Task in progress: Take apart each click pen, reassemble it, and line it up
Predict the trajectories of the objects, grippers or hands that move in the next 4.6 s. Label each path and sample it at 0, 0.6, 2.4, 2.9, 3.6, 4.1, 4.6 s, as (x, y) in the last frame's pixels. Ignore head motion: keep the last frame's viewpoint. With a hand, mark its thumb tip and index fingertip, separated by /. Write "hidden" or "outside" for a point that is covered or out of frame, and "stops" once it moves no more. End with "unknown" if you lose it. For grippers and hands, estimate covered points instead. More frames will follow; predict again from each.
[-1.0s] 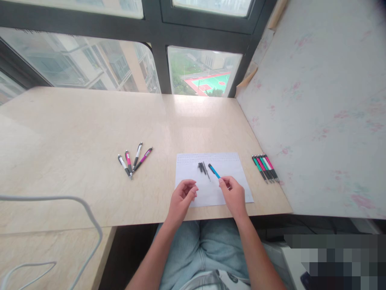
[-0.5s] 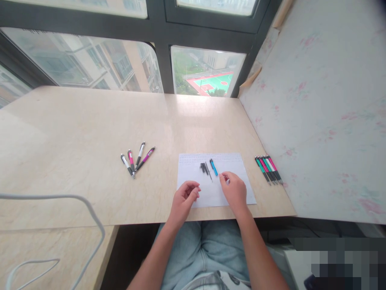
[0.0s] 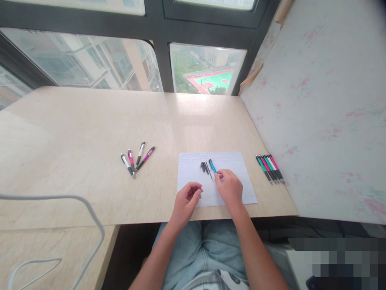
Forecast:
blue click pen barrel: (213, 167) (212, 168) (213, 166) (205, 178) (204, 180) (194, 180) (193, 181)
left hand: (201, 190)/(202, 189) (199, 198)/(202, 197) unknown
right hand: (218, 174)/(216, 175) (228, 186)/(228, 197) (218, 173)/(219, 175) (212, 188)/(212, 189) (208, 190)/(208, 190) (214, 174)/(211, 171) (214, 170)/(211, 170)

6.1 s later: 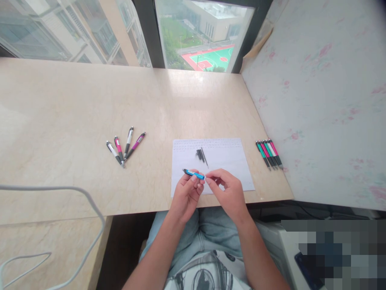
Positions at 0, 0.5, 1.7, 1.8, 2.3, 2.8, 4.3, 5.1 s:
blue click pen barrel: (194, 174) (189, 172) stops
thin ink refill: (204, 156) (204, 156) (223, 179) (222, 179) (213, 178) (205, 176) (209, 178) (211, 176)
right hand: (209, 178)/(206, 178) (209, 166)/(210, 165) (233, 182)/(231, 183) (233, 182)/(230, 183) (224, 181)/(219, 179) (223, 170)/(214, 167) (223, 172)/(219, 170) (231, 181)/(226, 180)

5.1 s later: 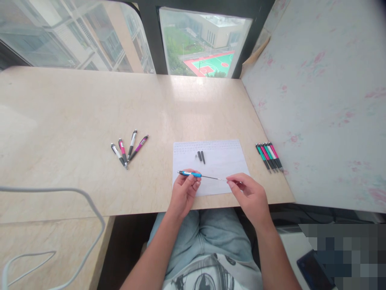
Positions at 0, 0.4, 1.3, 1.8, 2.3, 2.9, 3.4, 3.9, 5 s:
black lower pen tube: (203, 157) (203, 157) (203, 157) (208, 156) (231, 180) (212, 178) stops
small metal pen spring: (226, 180) (218, 179) (218, 179) (217, 180) (217, 180) hidden hidden hidden hidden
right hand: (230, 183)/(226, 182) (223, 182)/(220, 182) (213, 174)/(211, 168) (214, 161)/(213, 163) (239, 184)/(237, 181) (219, 181)/(216, 180) (217, 180)/(215, 181) (217, 183)/(216, 184) (216, 182)/(216, 186)

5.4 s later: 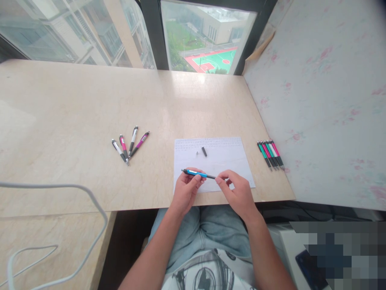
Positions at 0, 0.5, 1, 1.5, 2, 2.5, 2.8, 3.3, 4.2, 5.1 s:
black rubber grip sleeve: (204, 151) (204, 151) (204, 151) (204, 151) (204, 151) (204, 151) (204, 151) (204, 151) (226, 178) (210, 175)
right hand: (218, 178)/(218, 183) (219, 177)/(219, 189) (219, 176)/(219, 186) (217, 178)/(218, 187) (217, 178)/(217, 183) (217, 180)/(217, 185) (217, 181)/(217, 189) (211, 160)/(211, 157) (227, 180)/(226, 178) (197, 154)/(195, 153)

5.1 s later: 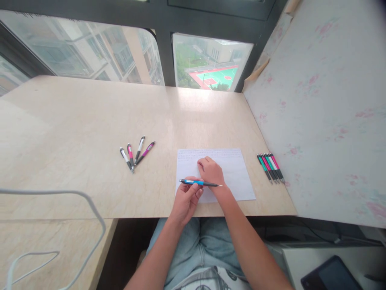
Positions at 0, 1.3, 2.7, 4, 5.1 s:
blue click pen barrel: (192, 182) (195, 182) (197, 183) (234, 179) (241, 179)
black rubber grip sleeve: (211, 184) (216, 186) (218, 188) (229, 196) (230, 195)
silver pen tip cone: hidden (223, 187) (225, 191) (225, 203) (225, 201)
left hand: (198, 184)/(196, 181) (202, 185)/(201, 182) (204, 186)/(203, 183) (206, 187)/(209, 186) (205, 186)/(208, 186)
right hand: (199, 164)/(197, 163) (223, 189)/(220, 187) (224, 186)/(224, 201) (227, 193)/(243, 168) (233, 187)/(249, 169)

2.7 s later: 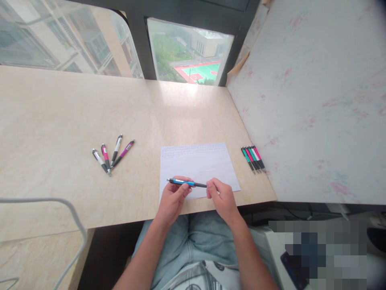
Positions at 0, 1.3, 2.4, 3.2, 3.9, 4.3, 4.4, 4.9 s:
blue click pen barrel: (182, 182) (218, 174) (225, 173) (224, 170) (218, 172) (227, 169) (220, 166) (199, 161)
black rubber grip sleeve: (201, 185) (211, 192) (214, 190) (213, 186) (209, 189) (210, 183) (203, 177) (187, 161)
silver pen tip cone: (209, 187) (209, 199) (209, 197) (208, 191) (203, 196) (203, 187) (196, 181) (178, 160)
left hand: (188, 184)/(188, 181) (190, 185)/(194, 184) (189, 184)/(193, 184) (176, 186)/(177, 178) (180, 187)/(180, 179) stops
right hand: (209, 182)/(209, 197) (212, 189)/(227, 162) (217, 182)/(232, 163) (215, 178)/(230, 161) (210, 181)/(224, 160) (208, 171)/(214, 175) (200, 165)/(208, 172) (182, 155)/(184, 163)

